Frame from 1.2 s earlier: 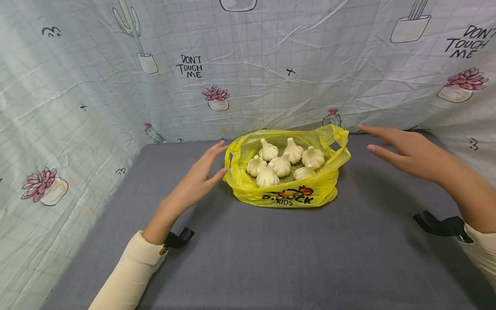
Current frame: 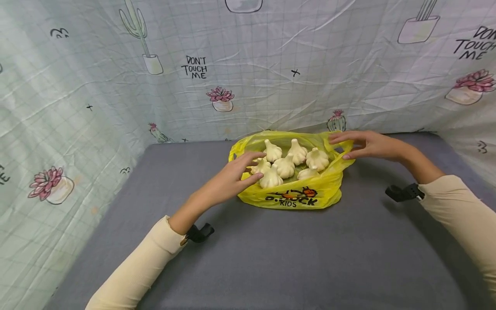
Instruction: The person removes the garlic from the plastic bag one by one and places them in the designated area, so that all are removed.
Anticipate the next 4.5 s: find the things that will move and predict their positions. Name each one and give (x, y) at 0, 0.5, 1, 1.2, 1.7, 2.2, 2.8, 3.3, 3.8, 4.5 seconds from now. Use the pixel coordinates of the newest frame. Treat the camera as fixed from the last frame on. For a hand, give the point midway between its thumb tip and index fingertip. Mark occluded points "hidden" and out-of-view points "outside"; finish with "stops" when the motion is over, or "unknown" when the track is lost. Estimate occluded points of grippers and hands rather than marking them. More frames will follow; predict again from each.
white garlic bulb: (271, 179) (271, 179) (271, 179) (271, 179) (273, 181) (272, 181) (271, 178) (269, 172) (260, 173) (249, 168)
left hand: (264, 165) (268, 168) (273, 167) (274, 168) (274, 173) (278, 174) (277, 168) (274, 160) (264, 162) (249, 157)
right hand: (335, 151) (333, 160) (334, 164) (335, 164) (335, 163) (336, 162) stops

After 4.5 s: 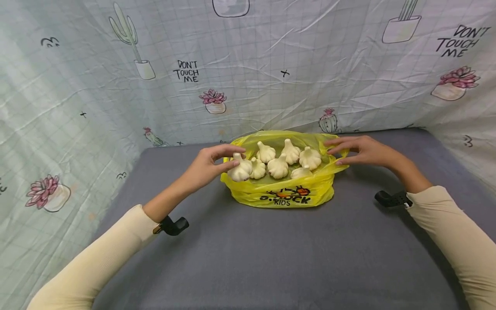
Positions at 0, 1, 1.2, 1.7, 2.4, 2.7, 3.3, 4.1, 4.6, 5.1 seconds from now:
white garlic bulb: (240, 169) (220, 170) (217, 169) (207, 166) (200, 164) (199, 163) (198, 162) (196, 164) (198, 166) (199, 167)
left hand: (241, 158) (218, 158) (216, 158) (207, 156) (198, 154) (196, 153) (196, 151) (193, 153) (196, 156) (196, 159)

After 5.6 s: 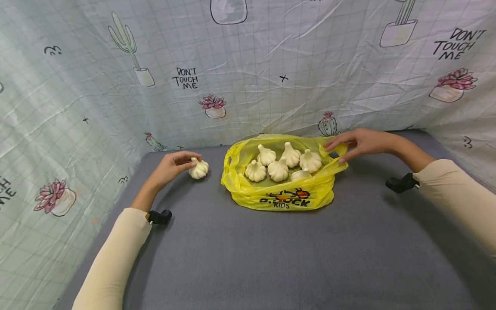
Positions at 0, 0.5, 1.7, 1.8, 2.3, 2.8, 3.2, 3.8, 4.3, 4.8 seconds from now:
left hand: (196, 161) (197, 161) (214, 145) (222, 145) (267, 162) (291, 168) (304, 170) (305, 174) (297, 178) (299, 169)

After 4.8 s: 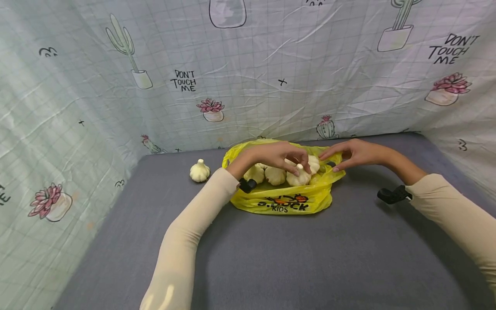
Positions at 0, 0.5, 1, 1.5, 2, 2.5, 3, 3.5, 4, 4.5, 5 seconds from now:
white garlic bulb: (298, 177) (293, 170) (264, 167) (235, 174) (209, 180) (195, 182) (186, 186) (179, 184) (177, 183) (177, 179) (178, 176)
left hand: (299, 173) (299, 163) (265, 161) (235, 170) (208, 177) (192, 177) (184, 180) (177, 177) (175, 175) (175, 170) (177, 167)

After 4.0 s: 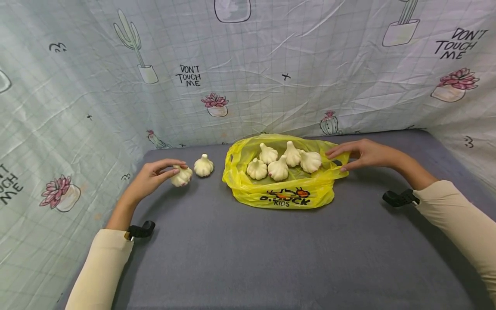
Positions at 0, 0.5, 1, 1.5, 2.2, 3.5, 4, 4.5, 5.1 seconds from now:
left hand: (179, 168) (179, 164) (182, 161) (182, 160) (186, 161) (243, 138) (278, 138) (290, 138) (298, 142)

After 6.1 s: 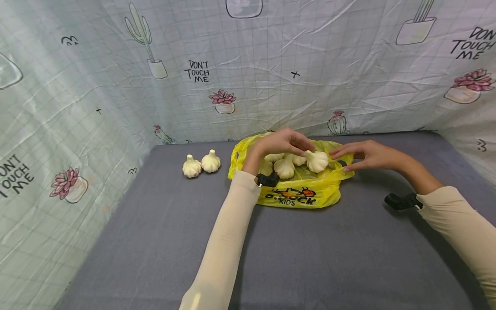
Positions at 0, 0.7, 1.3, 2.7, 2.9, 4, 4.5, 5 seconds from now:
white garlic bulb: (317, 161) (318, 161) (313, 160) (288, 139) (285, 140) (259, 148) (252, 149) (246, 153)
left hand: (310, 152) (312, 152) (308, 146) (294, 121) (289, 125) (262, 135) (255, 137) (249, 141)

